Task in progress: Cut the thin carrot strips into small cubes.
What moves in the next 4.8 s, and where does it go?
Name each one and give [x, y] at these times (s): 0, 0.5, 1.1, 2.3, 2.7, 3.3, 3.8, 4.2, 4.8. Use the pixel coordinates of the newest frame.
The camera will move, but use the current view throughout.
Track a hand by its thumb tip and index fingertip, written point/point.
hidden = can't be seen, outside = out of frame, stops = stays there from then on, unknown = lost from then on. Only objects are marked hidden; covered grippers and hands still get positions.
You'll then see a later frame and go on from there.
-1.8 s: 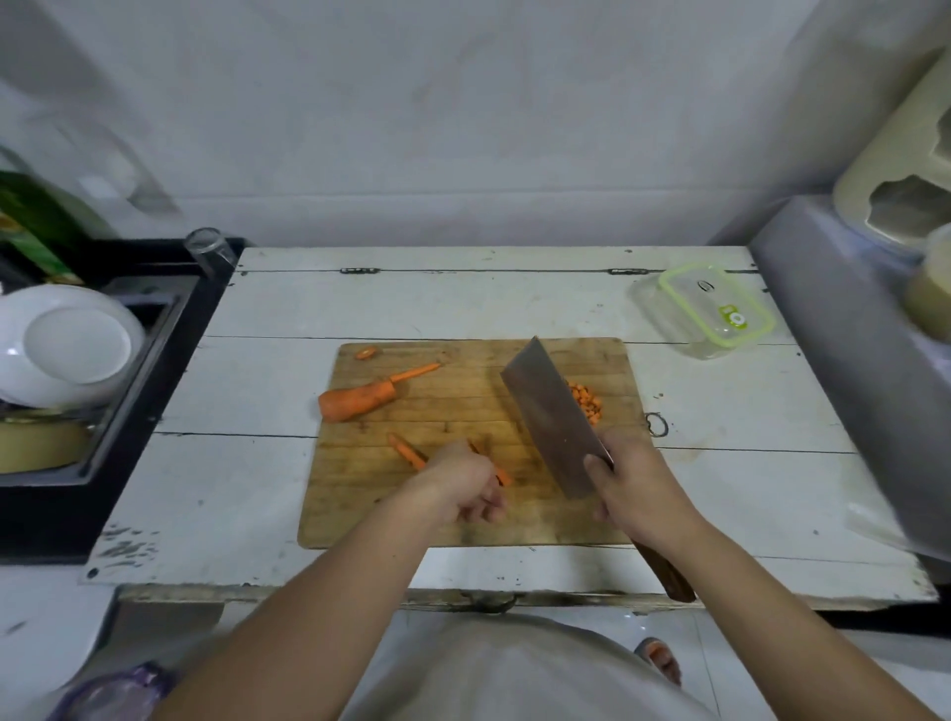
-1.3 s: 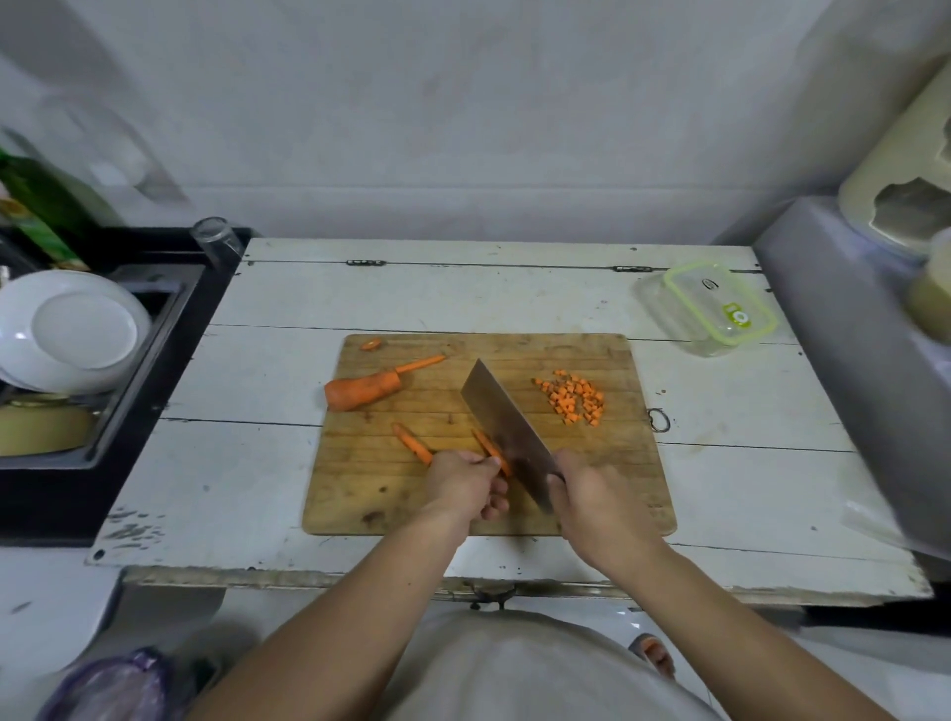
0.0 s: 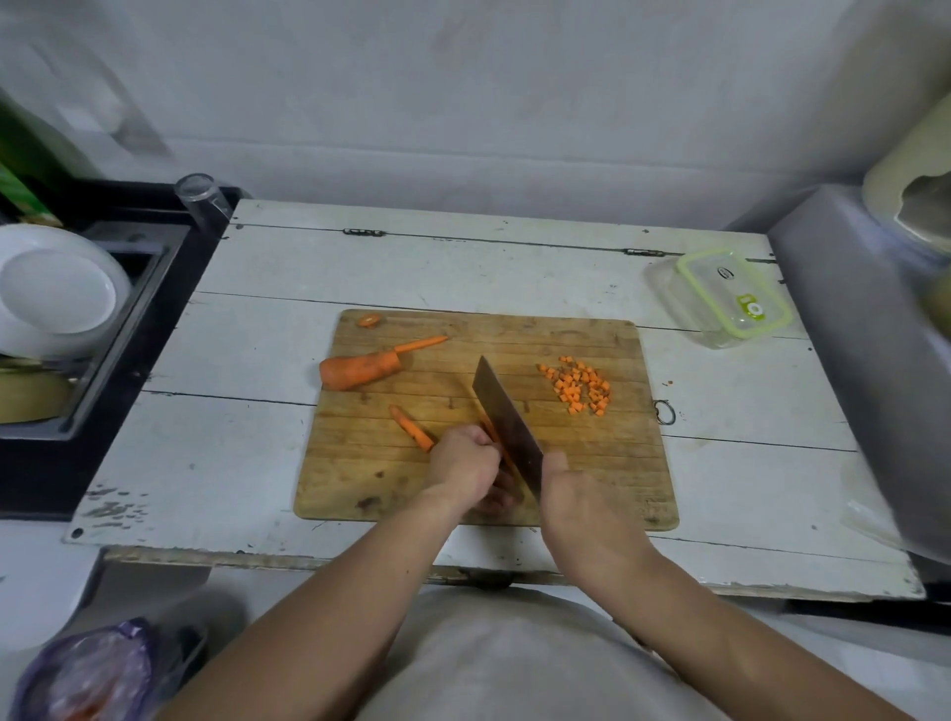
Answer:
cleaver with wooden handle: [513, 430] [541, 416] [517, 430] [513, 432] [499, 413] [504, 417] [562, 415] [575, 407] [633, 413]
tapered carrot strip: [493, 439] [500, 445] [498, 448] [495, 449] [494, 444] [493, 437] [504, 455] stops
left hand: [494, 443]/[501, 453] [498, 445]/[503, 454] [496, 443]/[505, 455] [494, 441]/[505, 452] [494, 436]/[507, 451] [496, 442]/[506, 458] [449, 400]/[464, 405] [539, 382]/[555, 391] [505, 370]/[510, 383]
right hand: [565, 495]/[550, 478] [565, 445]/[570, 441] [553, 477]/[559, 481] [564, 497]/[554, 483] [537, 474]/[533, 453] [548, 470]/[538, 453] [589, 445]/[582, 437] [599, 439]/[589, 434] [651, 448]/[649, 449]

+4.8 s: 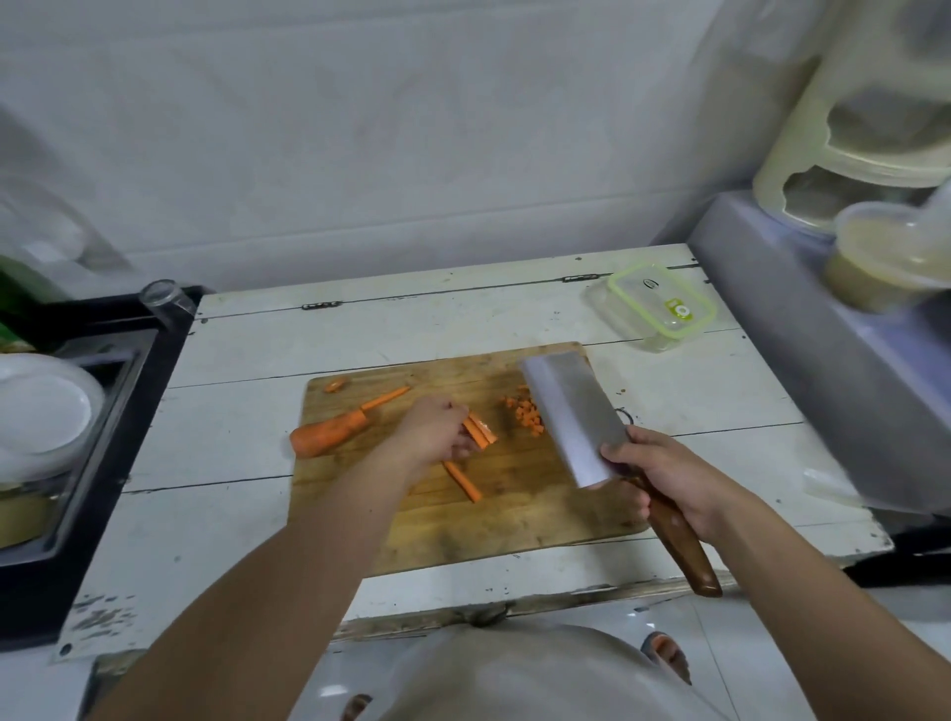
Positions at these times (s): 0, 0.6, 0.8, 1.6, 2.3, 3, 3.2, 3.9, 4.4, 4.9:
cleaver with wooden handle: [580, 424] [576, 450] [561, 449] [469, 460] [454, 445] [553, 420] [548, 427] [521, 430] [460, 440] [463, 449]
tapered carrot strip: [464, 482] [467, 464] [460, 471] [446, 471] [431, 464] [459, 446] stops
short carrot strip: [475, 434] [450, 418] [450, 418] [450, 418] [450, 418] [458, 433] [442, 430] [434, 437] [448, 454] [439, 447]
slender carrot strip: [484, 428] [462, 411] stops
left hand: [463, 407]/[471, 419] [461, 470]/[455, 464] [468, 481]/[474, 501] [465, 518]/[460, 477] [469, 523]/[466, 479] [454, 428]/[459, 422] [442, 429]/[431, 428] [426, 447]/[434, 448] [440, 479]/[450, 467] [463, 495]/[452, 461]
right hand: [601, 454]/[600, 455] [603, 477]/[601, 479] [588, 477]/[578, 465] [520, 506]/[507, 494] [505, 493]/[489, 479] [581, 453]/[578, 456] [577, 457]/[567, 457] [555, 462]/[550, 463] [502, 466]/[497, 460] [520, 485]/[504, 477]

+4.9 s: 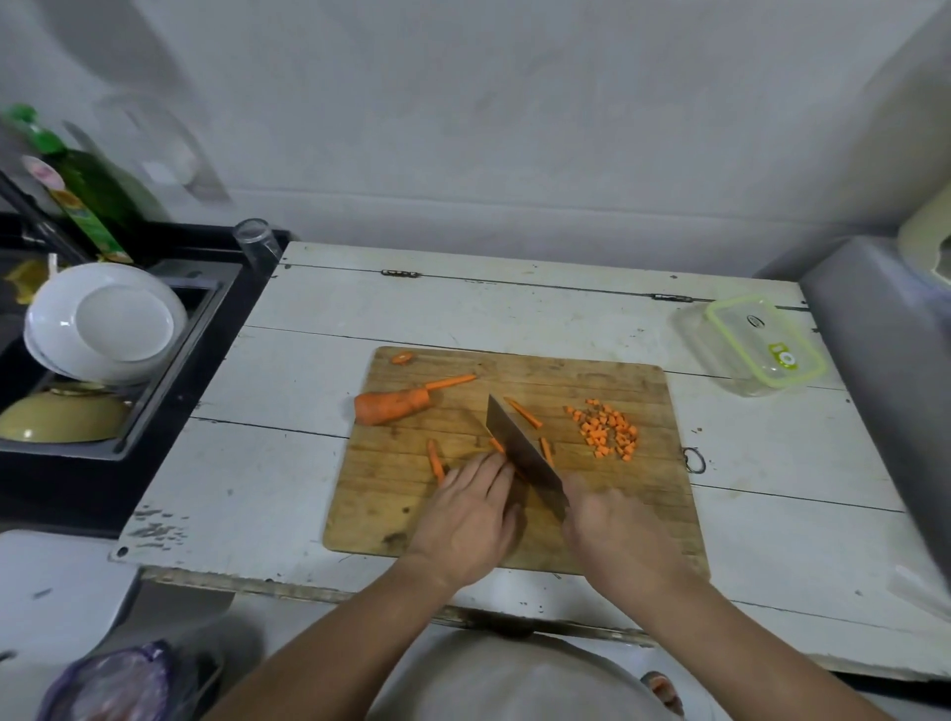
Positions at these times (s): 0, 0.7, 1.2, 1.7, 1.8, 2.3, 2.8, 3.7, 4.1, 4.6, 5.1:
cleaver with wooden handle: [528, 456] [525, 432] [631, 437] [526, 453] [547, 443] [587, 450] [622, 445] [662, 467] [582, 428] [555, 428] [569, 434]
tapered carrot strip: [547, 453] [547, 453] [547, 453] [547, 453] [547, 453] [547, 453] [547, 453] [577, 452] [552, 448] [544, 449] [581, 459]
left hand: [516, 502]/[509, 463] [522, 497]/[521, 468] [506, 411]/[517, 407] [475, 465]/[479, 483] [493, 467]/[500, 490] [509, 428]/[511, 435] [522, 442]/[531, 443] [519, 454]/[517, 446] [514, 457]/[510, 431] [511, 452]/[509, 438] [530, 480]/[546, 463]
right hand: [581, 508]/[566, 495] [559, 473]/[554, 465] [652, 480]/[644, 476] [550, 484]/[545, 476] [571, 471]/[564, 456] [608, 485]/[598, 474] [639, 481]/[634, 481] [682, 505]/[671, 495] [621, 475]/[613, 464] [592, 475]/[580, 461] [601, 489]/[593, 476]

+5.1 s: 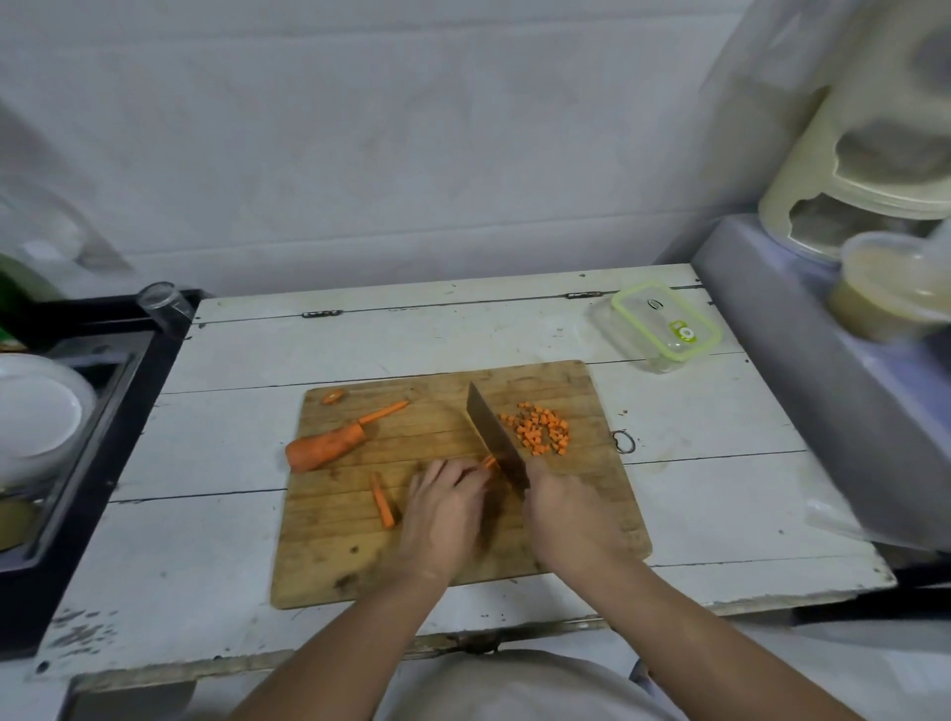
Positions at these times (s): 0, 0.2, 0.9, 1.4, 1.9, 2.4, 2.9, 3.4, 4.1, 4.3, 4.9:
cleaver with wooden handle: [499, 440] [529, 432] [483, 446] [486, 452] [476, 453] [490, 467] [490, 453] [493, 441] [488, 451] [483, 473] [479, 469]
tapered carrot strip: [487, 462] [484, 464] [483, 468] [480, 469] [479, 473] [475, 476] [473, 475] [471, 478] [467, 480] stops
left hand: [474, 492]/[487, 473] [477, 491]/[486, 480] [462, 530]/[482, 488] [451, 533]/[475, 488] [453, 525]/[475, 489] [450, 526]/[475, 487] [449, 527]/[474, 485] [452, 520]/[475, 487] [456, 523]/[474, 493] [452, 523]/[472, 496] [457, 518]/[466, 492]
right hand: [536, 487]/[528, 475] [553, 469]/[552, 458] [544, 495]/[522, 478] [546, 495]/[526, 485] [541, 508]/[519, 494] [548, 510]/[534, 500] [535, 491]/[531, 486] [533, 476]/[528, 467] [523, 489]/[526, 488] [529, 518]/[526, 512] [523, 512]/[519, 507]

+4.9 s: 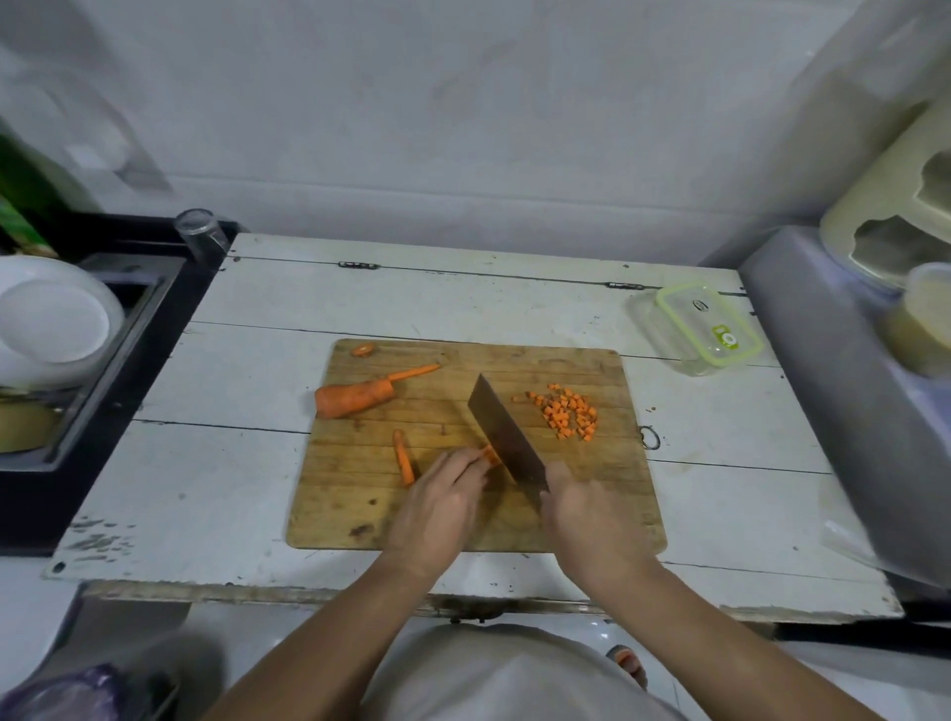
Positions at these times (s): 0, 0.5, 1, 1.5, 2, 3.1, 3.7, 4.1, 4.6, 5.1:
cleaver with wooden handle: [510, 442] [505, 423] [487, 415] [491, 445] [499, 434] [470, 440] [483, 437] [503, 441] [490, 441] [494, 435]
tapered carrot strip: [489, 453] [489, 454] [484, 457] [479, 460] [476, 461] [466, 461] [460, 452] [465, 454] [467, 461] [468, 462]
left hand: [477, 486]/[490, 463] [479, 483]/[486, 461] [470, 491]/[486, 467] [472, 481]/[479, 463] [469, 493]/[474, 465] [458, 521]/[471, 484] [480, 507]/[470, 461] [479, 491]/[469, 455] [464, 469]/[457, 442] [472, 469]/[468, 452]
right hand: [549, 490]/[546, 485] [538, 469]/[538, 468] [521, 460]/[518, 454] [538, 500]/[529, 489] [531, 477]/[535, 475] [534, 501]/[510, 485] [520, 487]/[520, 480] [527, 481]/[532, 474] [522, 493]/[520, 486] [522, 480]/[523, 478]

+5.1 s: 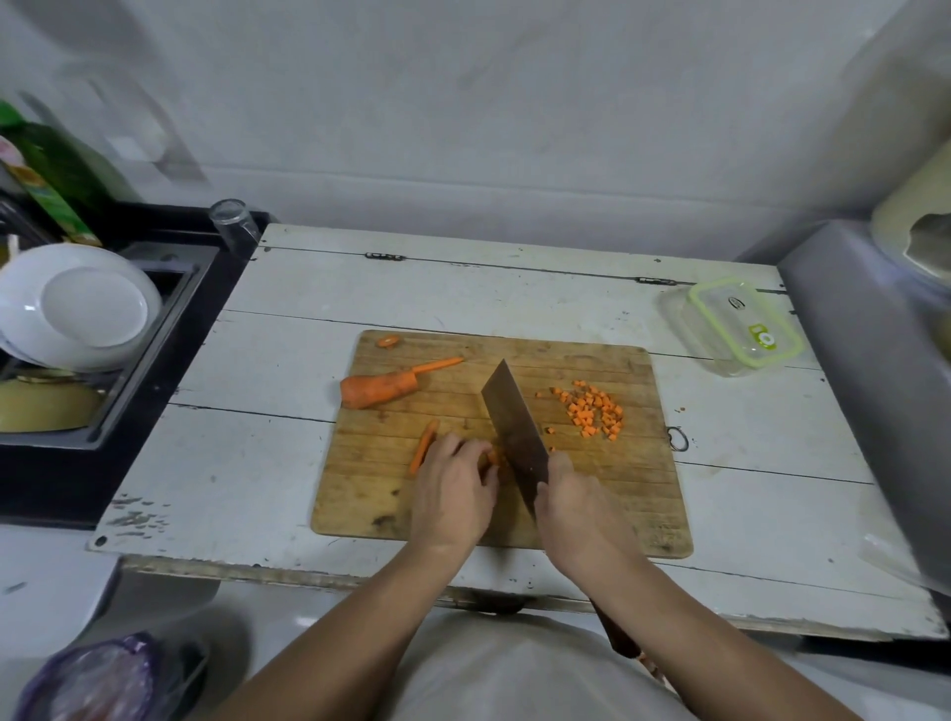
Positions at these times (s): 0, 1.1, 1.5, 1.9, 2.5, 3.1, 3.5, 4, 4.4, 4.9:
cleaver with wooden handle: [517, 431] [529, 433] [540, 425] [579, 407] [593, 456] [594, 456] [596, 461] [654, 431] [580, 413] [594, 421]
thin carrot strip: [437, 364] [437, 364] [437, 364] [437, 364] [437, 364] [437, 364] [437, 364] [459, 397] [480, 428] [504, 469]
pile of diced carrot: [591, 409] [591, 409] [591, 409] [591, 409] [611, 407] [619, 404] [632, 408] stops
left hand: [494, 464]/[490, 447] [474, 451]/[481, 445] [427, 461]/[437, 444] [438, 426]/[457, 413] [569, 419]/[590, 406] [523, 413]/[556, 427] [511, 380]/[541, 383] [453, 362]/[457, 360] [473, 429]/[475, 435] [483, 464]/[497, 459]
right hand: [545, 478]/[546, 476] [551, 466]/[557, 468] [570, 467]/[568, 454] [633, 449]/[617, 436] [644, 479]/[624, 454] [663, 493]/[637, 456] [675, 512]/[652, 482] [668, 450]/[655, 427] [602, 459]/[596, 466] [620, 454]/[610, 450]

